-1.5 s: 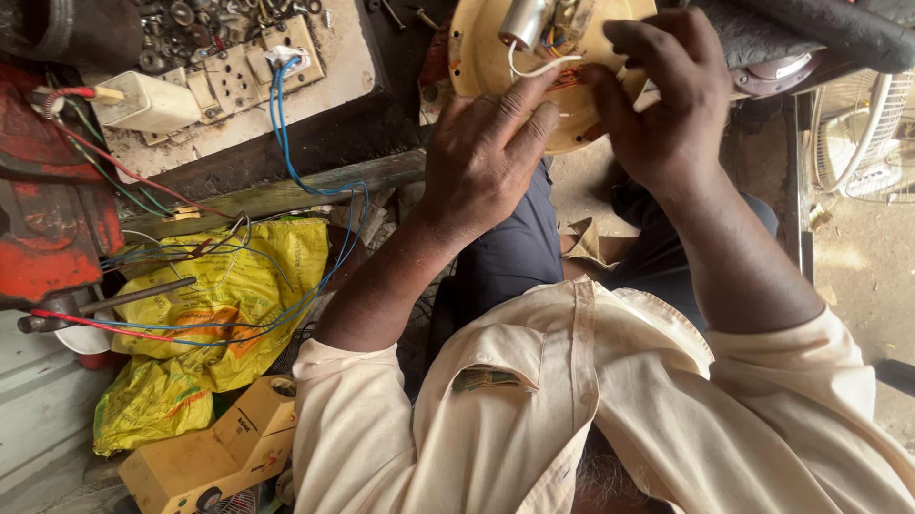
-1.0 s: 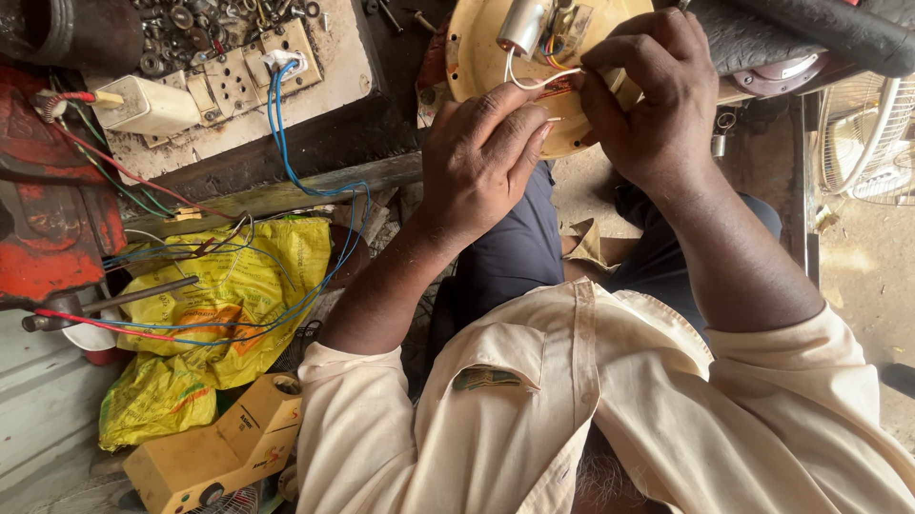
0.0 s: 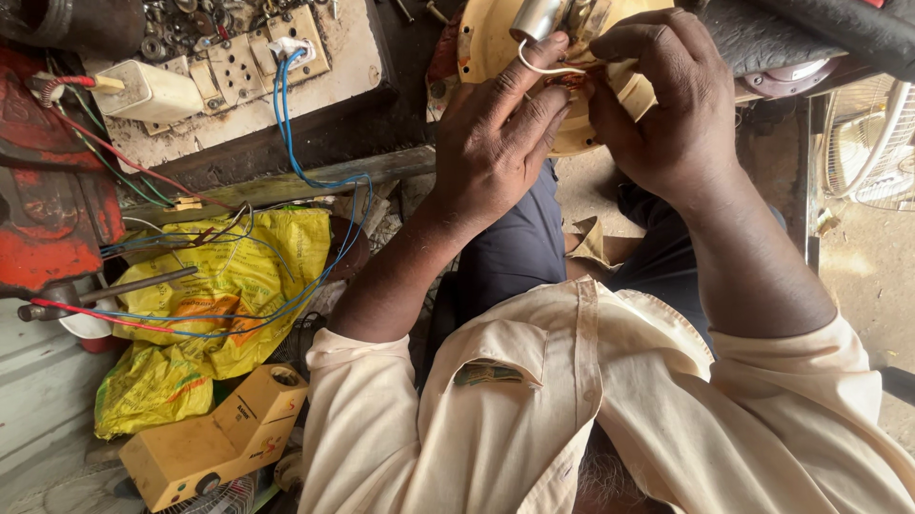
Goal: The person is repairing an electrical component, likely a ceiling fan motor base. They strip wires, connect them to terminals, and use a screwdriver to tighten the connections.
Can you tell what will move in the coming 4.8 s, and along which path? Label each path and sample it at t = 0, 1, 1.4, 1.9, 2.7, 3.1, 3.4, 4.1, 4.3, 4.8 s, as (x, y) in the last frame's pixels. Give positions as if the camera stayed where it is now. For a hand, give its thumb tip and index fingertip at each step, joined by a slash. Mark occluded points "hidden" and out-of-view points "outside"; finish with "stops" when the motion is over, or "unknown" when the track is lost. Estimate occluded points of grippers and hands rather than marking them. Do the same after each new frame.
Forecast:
cream ceiling fan motor with capacitor: (558, 50) (570, 52) (576, 43) (578, 45) (577, 48) (576, 50) (575, 54) (571, 55) (572, 55) (566, 63)
left hand: (565, 111)/(561, 93) (549, 115)/(557, 100) (554, 120)/(562, 95) (568, 122)/(564, 108) (589, 106)/(585, 85) (584, 111)/(585, 83) (586, 120)/(587, 87) (572, 120)/(586, 83) stops
right hand: (605, 84)/(613, 59) (623, 45)/(626, 45) (610, 101)/(627, 79) (619, 76)/(625, 73) (607, 102)/(613, 99) (603, 98)/(602, 103) (606, 106)/(607, 110) (609, 88)/(649, 87) (619, 90)/(648, 61) (616, 99)/(610, 101)

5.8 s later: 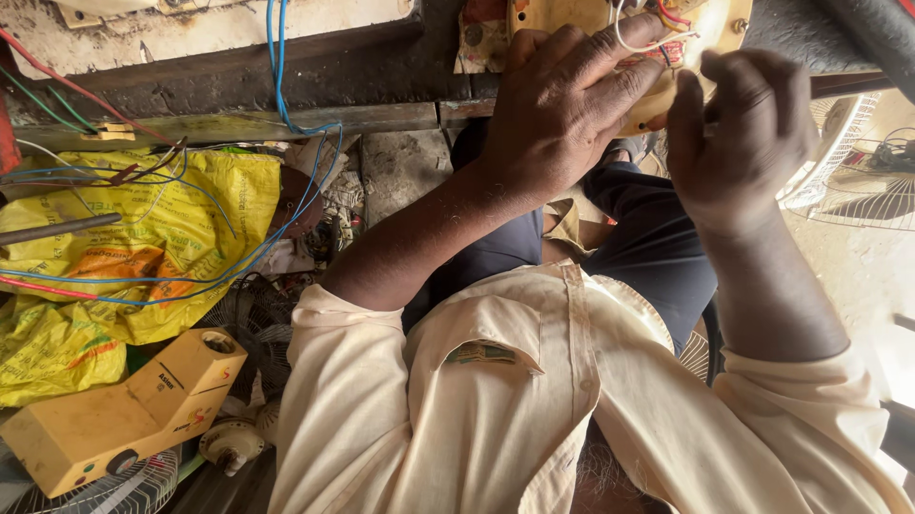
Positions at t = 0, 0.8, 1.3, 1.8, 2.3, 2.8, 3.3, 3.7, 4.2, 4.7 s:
right hand: (705, 76)/(707, 62) (710, 82)/(686, 84) (688, 81)/(681, 76) (709, 65)/(679, 82) (694, 81)/(678, 75) (689, 92)/(696, 87) (698, 81)/(724, 70) (703, 82)/(686, 78) (712, 76)/(683, 96) (693, 78)/(694, 77)

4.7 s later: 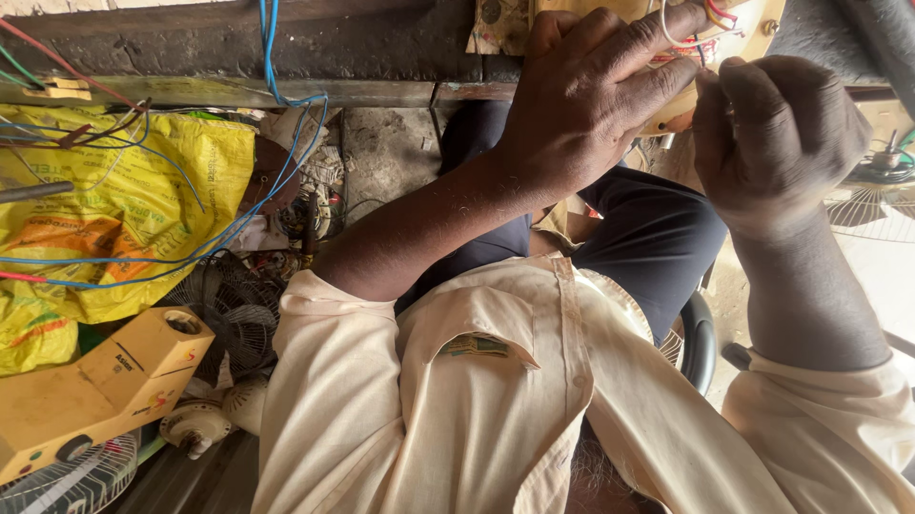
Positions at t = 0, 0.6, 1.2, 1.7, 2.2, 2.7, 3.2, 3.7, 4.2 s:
cream ceiling fan motor with capacitor: (659, 17) (665, 20) outside (630, 0) outside stops
pair of blue test lead wires: (266, 200) (266, 200) (266, 200) (266, 200) (250, 221) (268, 211) (419, 167) (443, 164) (649, 248)
left hand: (650, 91)/(691, 63) (657, 92)/(700, 59) (667, 64)/(722, 49) (639, 115)/(659, 69) outside outside (480, 402)/(483, 370) (517, 440)/(515, 411) (503, 374)/(511, 350)
right hand: (725, 77)/(730, 77) (751, 77)/(721, 95) (728, 114)/(718, 81) (679, 198)/(682, 187) (641, 238)/(646, 234) (610, 270)/(621, 261) (602, 285)/(530, 236) outside outside

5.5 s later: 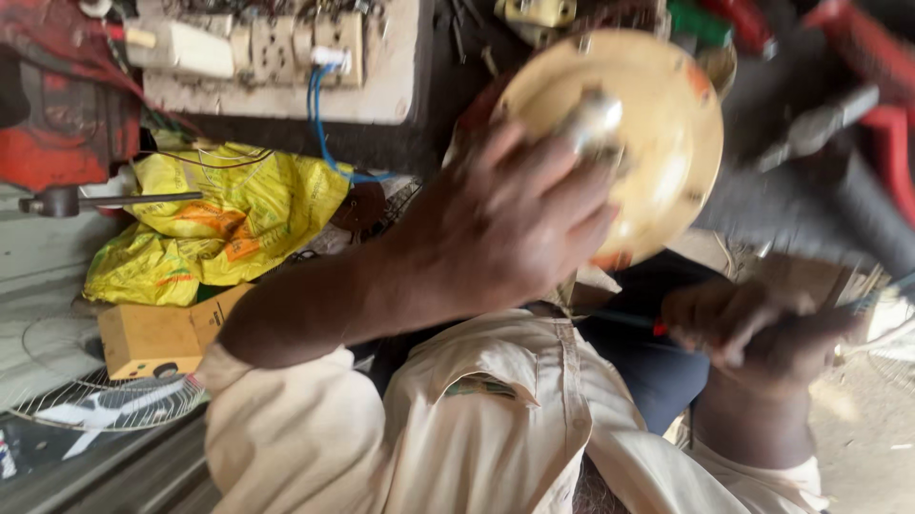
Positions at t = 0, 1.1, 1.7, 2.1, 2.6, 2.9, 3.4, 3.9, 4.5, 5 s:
cream ceiling fan motor with capacitor: (615, 147) (568, 183) (574, 176) (585, 181) stops
pair of blue test lead wires: (629, 320) (610, 349) (603, 349) (612, 353) (640, 354) (621, 374) (618, 399) (712, 340) (676, 310) (632, 366)
left hand: (610, 218)/(605, 204) (553, 242)/(552, 223) (557, 212)/(544, 196) (392, 177)/(308, 132) (430, 177)/(378, 119) (435, 169)/(379, 116) (437, 166)/(384, 115) (512, 275)/(486, 228) (620, 347)/(630, 328) (396, 283)/(413, 263)
right hand: (869, 325)/(731, 360) (720, 370)/(646, 377) (696, 354)/(632, 362) (703, 345)/(638, 362) (800, 400)/(706, 387) (790, 432)/(700, 414) (763, 470)/(676, 447) (665, 376)/(604, 376) (572, 346)/(570, 317) (728, 342)/(740, 354)

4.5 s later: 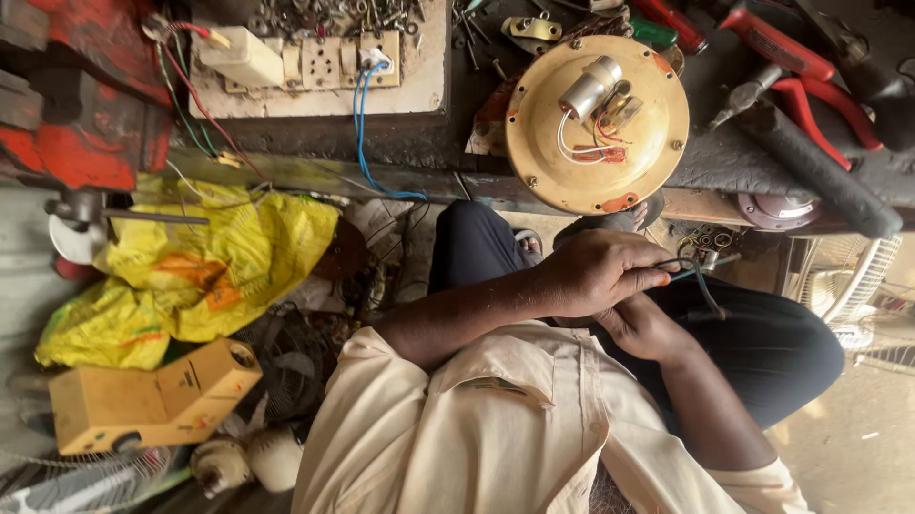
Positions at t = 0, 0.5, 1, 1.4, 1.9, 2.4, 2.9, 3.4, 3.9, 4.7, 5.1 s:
pair of blue test lead wires: (686, 271) (656, 313) (318, 96) (448, 138) (553, 209) (587, 198) (587, 189) (587, 185) (583, 185) (536, 180) (603, 164)
left hand: (661, 283)/(667, 264) (436, 212)/(454, 190) (301, 136)/(284, 97) (414, 159)/(417, 140) (525, 227)/(529, 214) (570, 229)/(569, 214) (574, 224)/(571, 209) (572, 218)/(569, 206) (570, 216)/(567, 204) (535, 212)/(529, 203) (618, 190)/(594, 181)
right hand: (594, 309)/(587, 280) (757, 278)/(766, 292) (752, 189)/(752, 205) (856, 238)/(834, 246) (744, 215)/(751, 197) (705, 217)/(714, 204) (672, 218)/(680, 202) (647, 198)/(653, 178) (643, 190)/(648, 171) (674, 219)/(681, 201) (692, 222)/(702, 203)

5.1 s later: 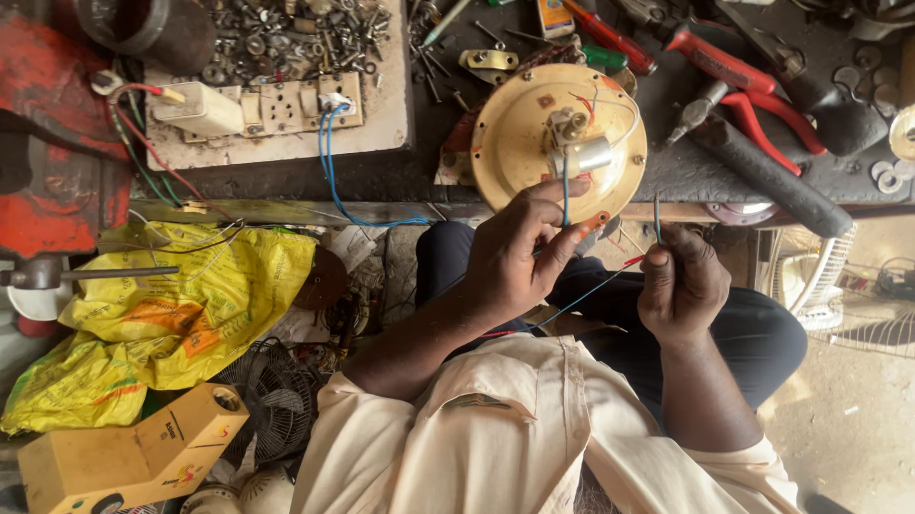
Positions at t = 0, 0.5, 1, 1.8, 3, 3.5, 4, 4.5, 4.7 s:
pair of blue test lead wires: (565, 197) (552, 184) (503, 147) (461, 102) (531, 211) (527, 219) (533, 214) (510, 206) (488, 183)
left hand: (580, 228)/(556, 220) (568, 217)/(550, 209) (524, 180)/(514, 176) (487, 142)/(490, 126) (517, 246)/(511, 239) (513, 253)/(507, 248) (521, 247)/(515, 241) (505, 242)/(494, 238) (493, 217)/(486, 213)
right hand: (658, 246)/(666, 226) (660, 247)/(670, 230) (651, 248)/(660, 232) (623, 259)/(632, 244) (589, 225)/(590, 210) (590, 224)/(591, 209) (592, 223)/(593, 208) (599, 229)/(597, 217) (621, 238)/(625, 228)

